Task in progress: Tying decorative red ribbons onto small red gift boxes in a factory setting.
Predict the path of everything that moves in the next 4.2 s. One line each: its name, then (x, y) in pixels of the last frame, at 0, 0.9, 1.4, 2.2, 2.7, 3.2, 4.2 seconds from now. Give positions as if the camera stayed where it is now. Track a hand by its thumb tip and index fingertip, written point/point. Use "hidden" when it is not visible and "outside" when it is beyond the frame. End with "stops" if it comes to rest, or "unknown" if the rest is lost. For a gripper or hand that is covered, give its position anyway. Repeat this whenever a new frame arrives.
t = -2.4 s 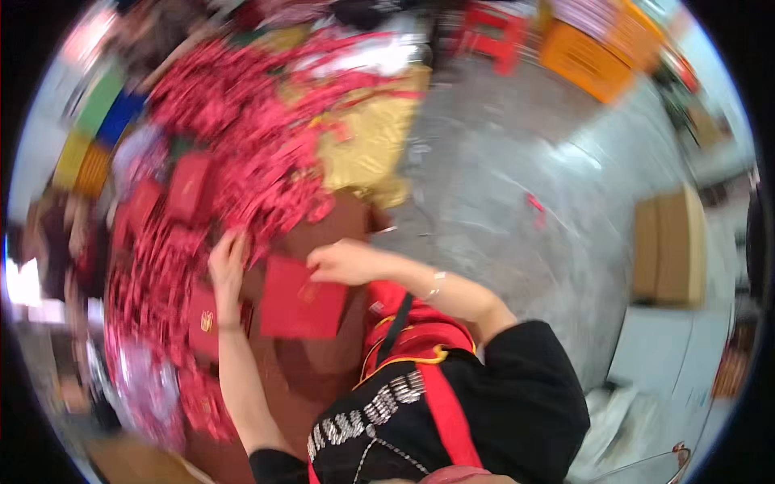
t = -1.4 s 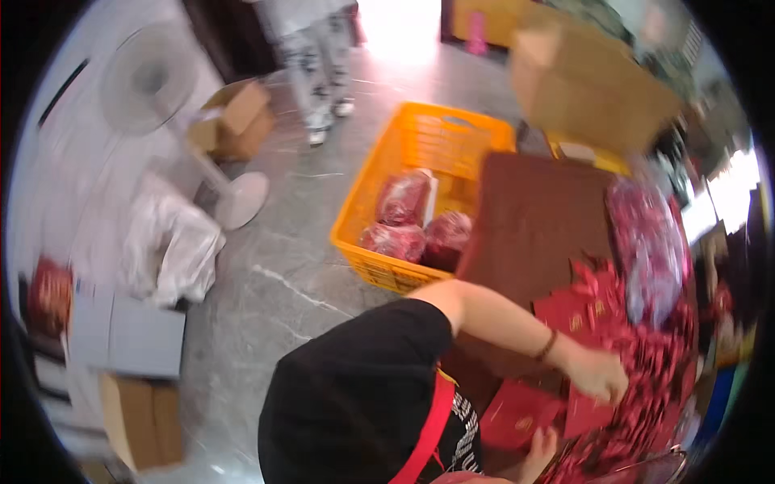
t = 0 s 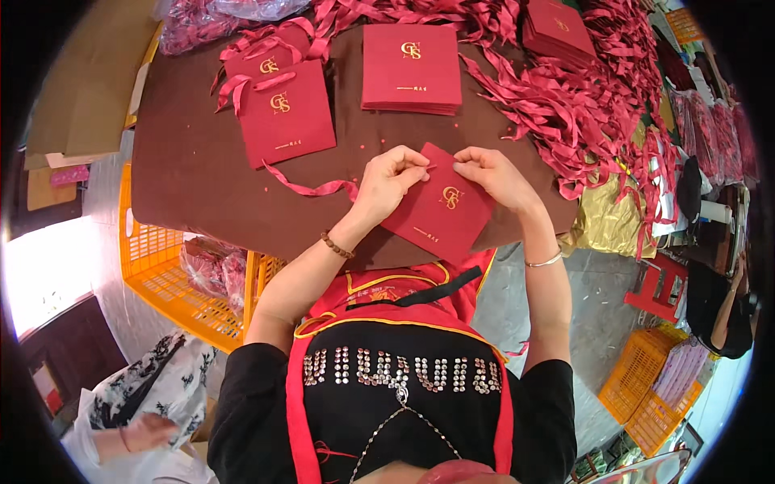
red paper gift bag with gold logo: (441, 208) (440, 214) (438, 215) (438, 225) (440, 233) (430, 212) (428, 203)
red satin ribbon: (317, 190) (320, 189) (320, 189) (330, 175) (333, 180) (376, 188) (376, 166)
left hand: (423, 169)/(425, 164) (427, 170)/(429, 164) (429, 172)/(427, 168) (432, 182)/(434, 175) (439, 190)/(437, 188) (422, 160)/(422, 160) (339, 131)/(345, 119)
right hand: (457, 166)/(453, 168) (451, 170)/(445, 172) (452, 176)/(444, 165) (451, 179)/(441, 168) (450, 188)/(446, 184) (439, 179)/(438, 168) (465, 163)/(463, 152)

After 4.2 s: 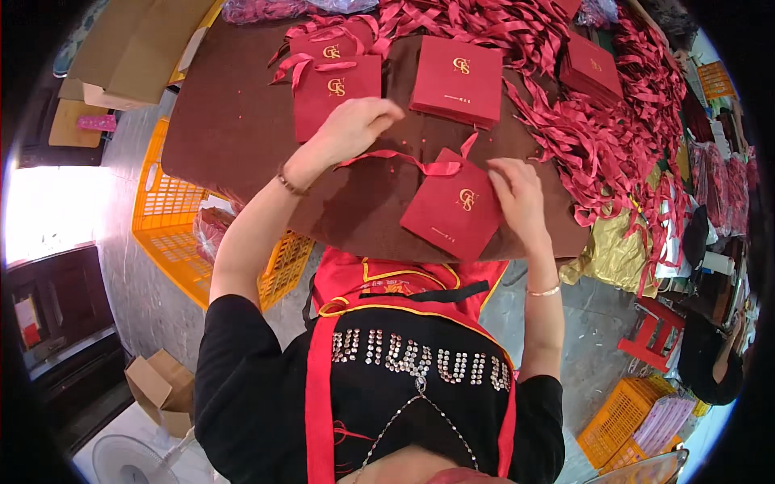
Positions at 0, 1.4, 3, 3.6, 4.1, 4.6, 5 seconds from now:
red paper gift bag with gold logo: (455, 206) (475, 217) (473, 210) (468, 242) (488, 239) (470, 253) (487, 250)
red satin ribbon: (414, 162) (464, 183) (463, 169) (450, 189) (465, 206) (475, 217) (474, 231)
left hand: (387, 124)/(394, 114) (456, 204)/(457, 193) (470, 190)/(467, 188) (485, 202)/(490, 190) (463, 165)/(474, 157) (453, 165)/(446, 165) (448, 177)/(438, 175)
right hand: (494, 174)/(494, 165) (475, 209)/(490, 197) (482, 200)/(488, 193) (495, 211)/(498, 202) (466, 188)/(476, 176) (449, 197)/(460, 181) (456, 210)/(466, 197)

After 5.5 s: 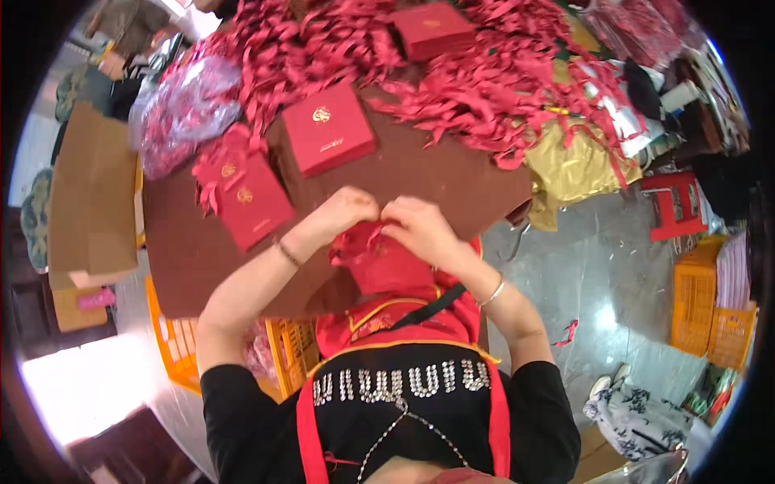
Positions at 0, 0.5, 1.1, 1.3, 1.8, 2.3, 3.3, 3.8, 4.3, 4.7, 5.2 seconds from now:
red paper gift bag with gold logo: (387, 260) (384, 247) (382, 236) (378, 244) (354, 259) (378, 249) (362, 223) (362, 223) (362, 223) (362, 223) (367, 232)
red satin ribbon: (355, 248) (375, 232) (380, 247) (375, 253) (341, 222) (367, 156) (361, 176) (361, 176) (361, 176) (361, 176) (347, 175)
red satin ribbon: hidden hidden hidden hidden hidden hidden hidden (430, 148) (394, 183) (414, 214) (362, 277)
left hand: (374, 216)/(375, 222) (385, 187)/(385, 191) (353, 165)/(365, 172) (376, 176)/(392, 186) (322, 128)/(330, 145) (318, 164)/(323, 140) (245, 404)/(211, 408) unknown
right hand: (385, 231)/(388, 220) (398, 220)/(397, 208) (406, 209)/(408, 198) (401, 213)/(400, 200) (379, 224)/(381, 209) (409, 207)/(411, 191) (471, 116)/(469, 108) (427, 150)/(429, 151) (386, 200)/(389, 199) (353, 230)/(356, 225) (366, 213)/(367, 188)

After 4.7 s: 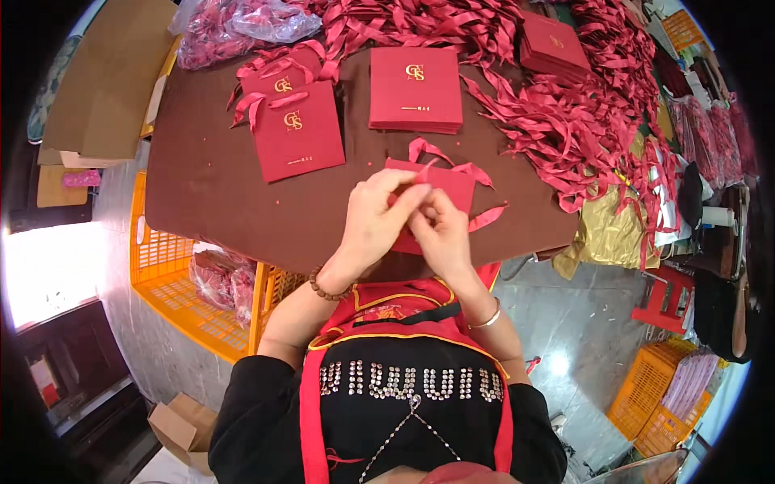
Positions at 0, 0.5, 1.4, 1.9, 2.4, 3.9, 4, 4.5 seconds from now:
red paper gift bag with gold logo: (430, 203) (416, 214) (418, 223) stops
red satin ribbon: (443, 157) (420, 148) (425, 156) (425, 156) (425, 158) stops
red satin ribbon: (480, 220) (393, 258) (391, 278) (391, 279) (393, 278) stops
left hand: (414, 190)/(415, 183) (374, 182)/(380, 173) (396, 186)/(393, 181) (400, 189)/(395, 187) (404, 190)/(399, 193) (404, 186)/(398, 183) (403, 190)/(397, 186) (406, 191)/(401, 193)
right hand: (407, 209)/(411, 204) (417, 192)/(429, 167) (420, 193)/(420, 184) stops

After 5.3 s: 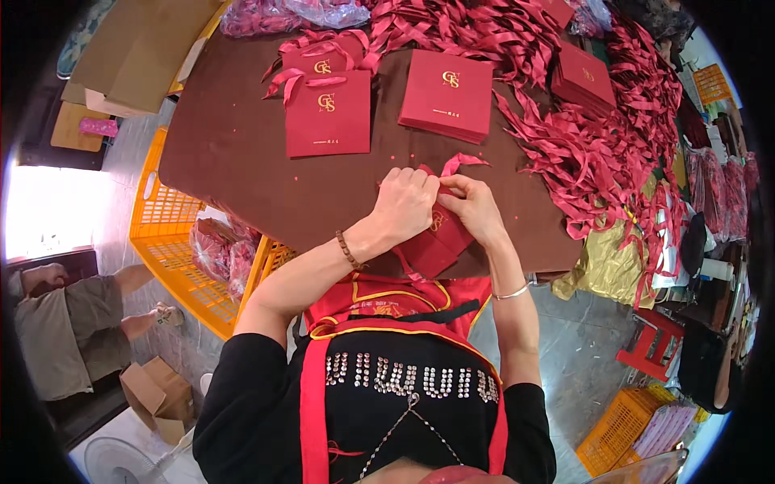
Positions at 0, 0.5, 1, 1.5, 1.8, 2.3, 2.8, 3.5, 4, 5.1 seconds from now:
red paper gift bag with gold logo: (432, 230) (423, 228) (426, 231) (430, 228) (428, 229) (419, 228) (423, 226) (409, 213) (413, 217) (412, 219)
red satin ribbon: (461, 161) (457, 161) (457, 166) (447, 163) (448, 164) (443, 168) (446, 162) (433, 154) stops
red satin ribbon: (406, 266) (400, 268) (411, 276) (408, 226) (417, 227) (421, 225) (414, 212) (403, 198) (418, 194) (407, 178)
left hand: (427, 194)/(425, 192) (422, 196)/(419, 195) (419, 195)/(417, 194) (420, 188)/(418, 184) (427, 195)/(426, 194) (423, 148)/(422, 152) (412, 186)/(406, 181) (408, 283)/(416, 275) (414, 193)/(424, 182) (426, 199)/(419, 194)
right hand: (439, 197)/(437, 184) (433, 199)/(428, 183) (434, 203)/(431, 187) (434, 203)/(435, 191) (430, 208)/(431, 200) (426, 207)/(427, 197) (430, 201)/(431, 182) (451, 203)/(454, 187) (448, 202)/(450, 190) (447, 194)/(446, 195)

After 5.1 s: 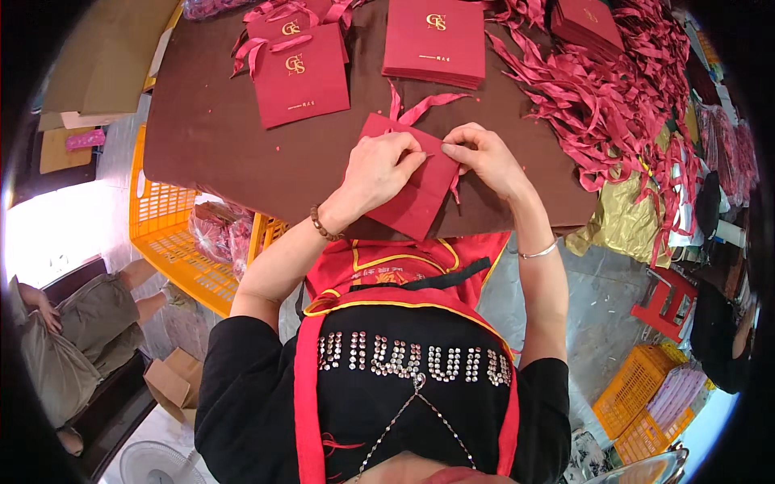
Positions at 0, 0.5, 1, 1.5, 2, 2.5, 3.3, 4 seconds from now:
red paper gift bag with gold logo: (409, 178) (409, 179) (401, 175) (403, 180) (398, 192) (406, 199) (407, 189) (408, 197)
red satin ribbon: (426, 104) (427, 103) (426, 105) (422, 109) (427, 115) (424, 107) (396, 125) (389, 145)
red satin ribbon: (398, 133) (395, 109) (395, 108) (386, 107) (401, 206) (413, 207) (415, 195) (412, 193)
left hand: (421, 155)/(414, 150) (423, 151)/(414, 150) (427, 162)/(423, 163) (425, 164)/(422, 159) (416, 157)/(413, 159) (433, 155)/(422, 156) (391, 115)/(402, 103) (395, 126)/(397, 124)
right hand: (445, 147)/(444, 149) (444, 151)/(445, 152) (446, 152)/(446, 154) (447, 172)/(446, 154) (433, 171)/(435, 160) (438, 174)/(441, 162) (443, 174)/(445, 165) (444, 180)/(445, 172)

